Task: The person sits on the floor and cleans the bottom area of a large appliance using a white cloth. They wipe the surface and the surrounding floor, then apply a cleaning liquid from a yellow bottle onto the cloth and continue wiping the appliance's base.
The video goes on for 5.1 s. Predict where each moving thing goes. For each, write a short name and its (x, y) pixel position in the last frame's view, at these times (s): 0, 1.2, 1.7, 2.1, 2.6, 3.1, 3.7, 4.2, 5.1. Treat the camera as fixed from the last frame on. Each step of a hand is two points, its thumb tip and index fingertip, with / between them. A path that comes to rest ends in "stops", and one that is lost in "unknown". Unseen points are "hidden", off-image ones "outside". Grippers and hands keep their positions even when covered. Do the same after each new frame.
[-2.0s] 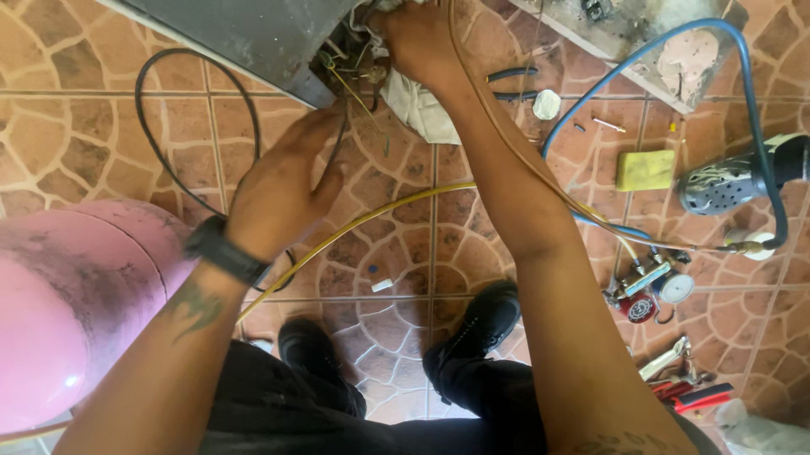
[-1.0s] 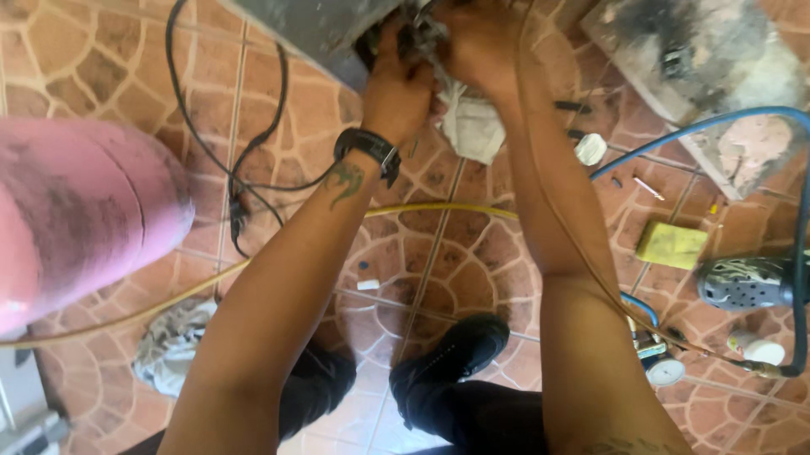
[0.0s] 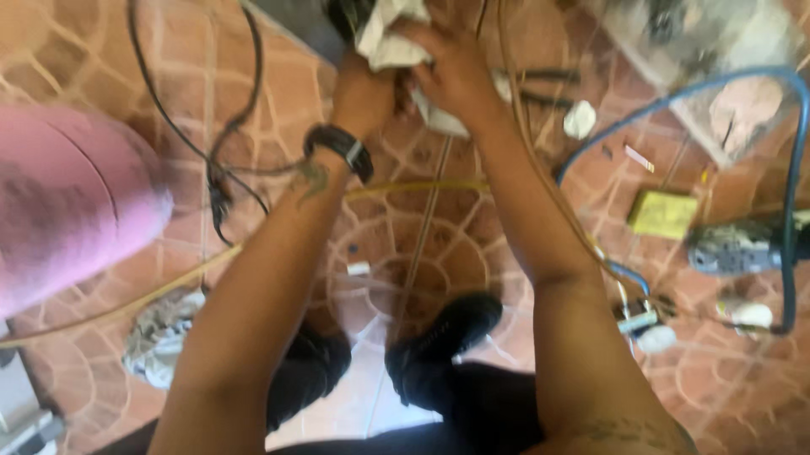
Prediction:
white wiping cloth: (394, 35) hidden (432, 167) (446, 170) (414, 77) hidden hidden (405, 67) (435, 117)
bundle of dark tubing and wires: hidden hidden (406, 152) (362, 145) (374, 130) (375, 128) (375, 115) (373, 115) (377, 109)
left hand: (394, 63)/(401, 69) (340, 101)/(366, 109) (397, 85)/(398, 88) (374, 79)/(382, 83) (368, 117)/(377, 76) (369, 129)/(372, 84) (377, 134)/(380, 78) (374, 136)/(368, 81) (382, 136)/(383, 74)

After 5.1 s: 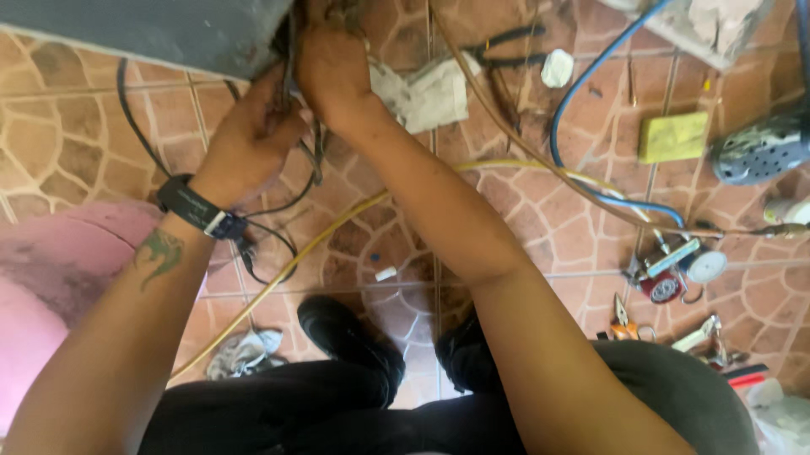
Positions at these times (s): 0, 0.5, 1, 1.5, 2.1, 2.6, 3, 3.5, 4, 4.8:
white wiping cloth: (383, 78) (386, 78) (388, 77) (317, 44) (409, 61) (347, 24) (334, 22) (330, 22) (334, 23) (351, 13)
right hand: (313, 36)/(314, 15) (303, 27)/(306, 19) (309, 33)/(310, 27) (346, 77)/(327, 51) (441, 42)/(437, 40) (357, 50)/(354, 21) (357, 52)/(351, 25) (359, 55)/(346, 35) (358, 51)/(339, 31) (353, 55)/(351, 6)

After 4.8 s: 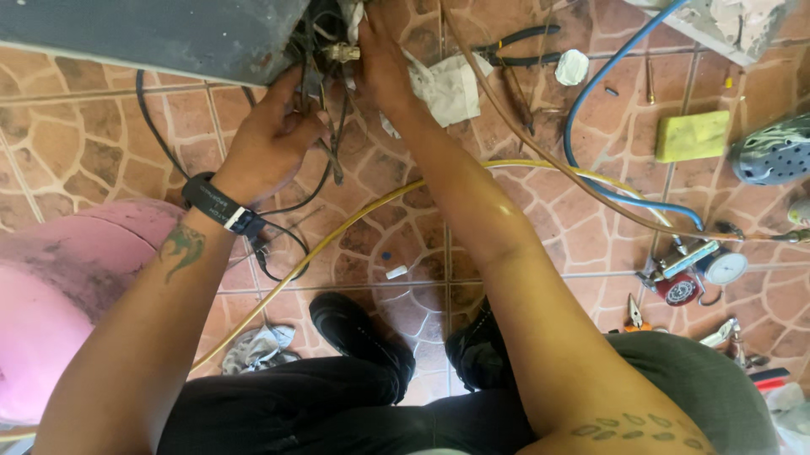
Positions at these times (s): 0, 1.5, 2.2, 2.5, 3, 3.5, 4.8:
left hand: (320, 121)/(307, 68) (316, 125)/(295, 73) (316, 126)/(300, 69) (315, 127)/(299, 74) (316, 133)/(303, 73) (312, 131)/(297, 72) (313, 128)/(291, 76)
right hand: (358, 61)/(355, 13) (368, 59)/(355, 31) (360, 64)/(348, 40) (368, 54)/(342, 17) (383, 45)/(363, 22) (369, 54)/(356, 26) (361, 58)/(345, 24)

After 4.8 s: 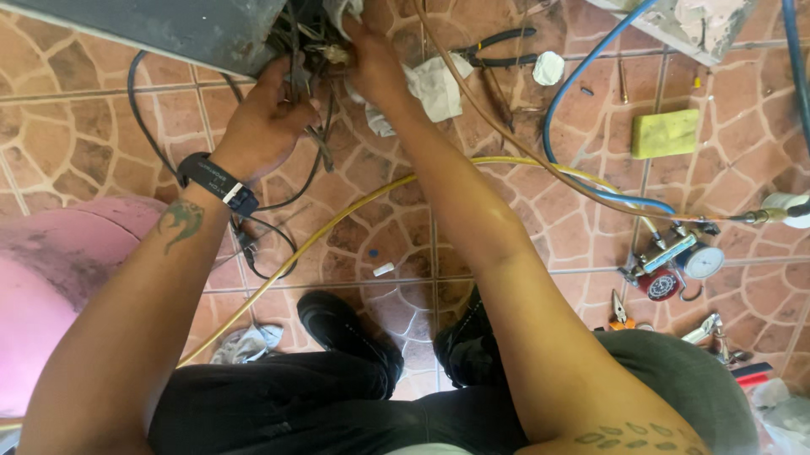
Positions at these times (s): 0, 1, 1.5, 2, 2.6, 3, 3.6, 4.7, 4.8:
white wiping cloth: (342, 15) (346, 24) (371, 32) (363, 30) (345, 56) (347, 57) (354, 59) (366, 48) (350, 55)
bundle of dark tubing and wires: (302, 83) (304, 79) (304, 78) (300, 79) (301, 81) (303, 79) (306, 85) (291, 75) (291, 71)
left hand: (311, 108)/(291, 60) (310, 110)/(293, 56) (310, 105)/(294, 54) (299, 103)/(298, 55) (303, 101)/(301, 51) (310, 104)/(306, 52) (323, 101)/(325, 74) (297, 86)/(294, 71) (295, 82)/(299, 60)
right hand: (356, 54)/(342, 19) (357, 59)/(346, 9) (363, 27)/(362, 17) (367, 33)/(372, 8) (350, 27)/(343, 23) (342, 15)/(350, 18) (340, 23)/(338, 23) (370, 22)/(364, 18) (355, 38)/(352, 33)

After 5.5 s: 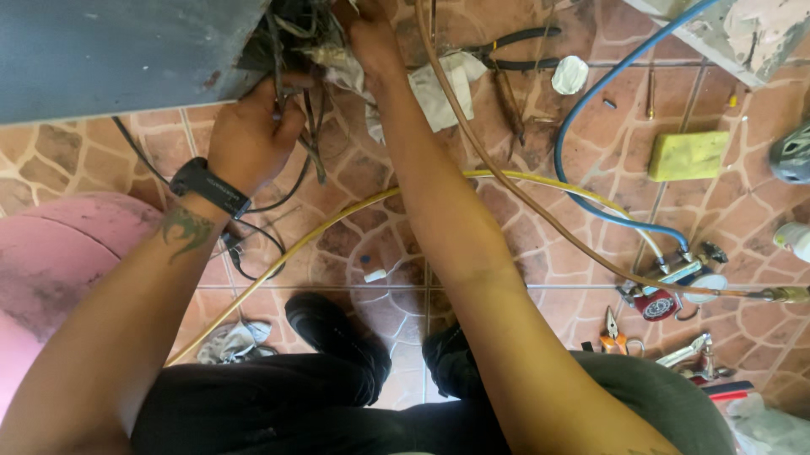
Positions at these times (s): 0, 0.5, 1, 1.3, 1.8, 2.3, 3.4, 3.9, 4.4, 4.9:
white wiping cloth: (342, 53) (345, 23) (363, 44) (382, 61) (346, 35) (348, 32) (349, 32) (351, 43) (380, 40) (344, 16)
bundle of dark tubing and wires: (290, 96) (290, 99) (291, 96) (296, 94) (292, 92) (293, 93) (287, 114) stops
left hand: (294, 106)/(301, 85) (295, 108)/(302, 80) (298, 107)/(303, 82) (301, 106)/(309, 78) (296, 105)/(301, 82) (297, 109)/(304, 84) (295, 130)/(296, 106) (293, 128)/(296, 110) (298, 124)/(278, 124) (294, 131)/(286, 116)
right hand: (340, 9)/outside (357, 48)/(344, 11) (366, 44)/(379, 19) (392, 20)/outside (374, 13)/(358, 7) outside outside outside (391, 5)/outside (356, 28)/outside

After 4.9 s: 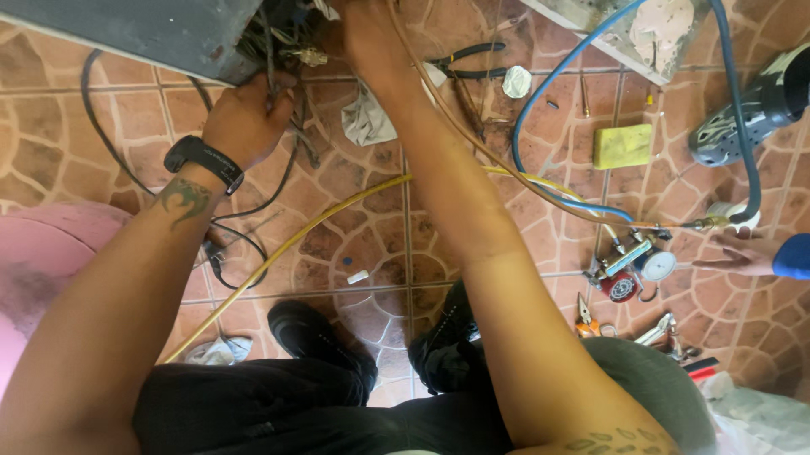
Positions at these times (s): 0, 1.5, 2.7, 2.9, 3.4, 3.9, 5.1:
white wiping cloth: (327, 10) (305, 44) (299, 10) (307, 12) (346, 68) (283, 66) (286, 37)
bundle of dark tubing and wires: (281, 88) (285, 96) (289, 99) (291, 83) (286, 87) (286, 127) (299, 105)
left hand: (287, 96)/(279, 88) (290, 101)/(274, 104) (296, 105)/(283, 106) (295, 100)/(280, 108) (291, 95)/(270, 98) (288, 114)/(276, 110) (301, 105)/(294, 97)
right hand: (337, 22)/outside outside outside outside (389, 26)/(386, 14) (295, 26)/(297, 10) (287, 1)/(288, 17)

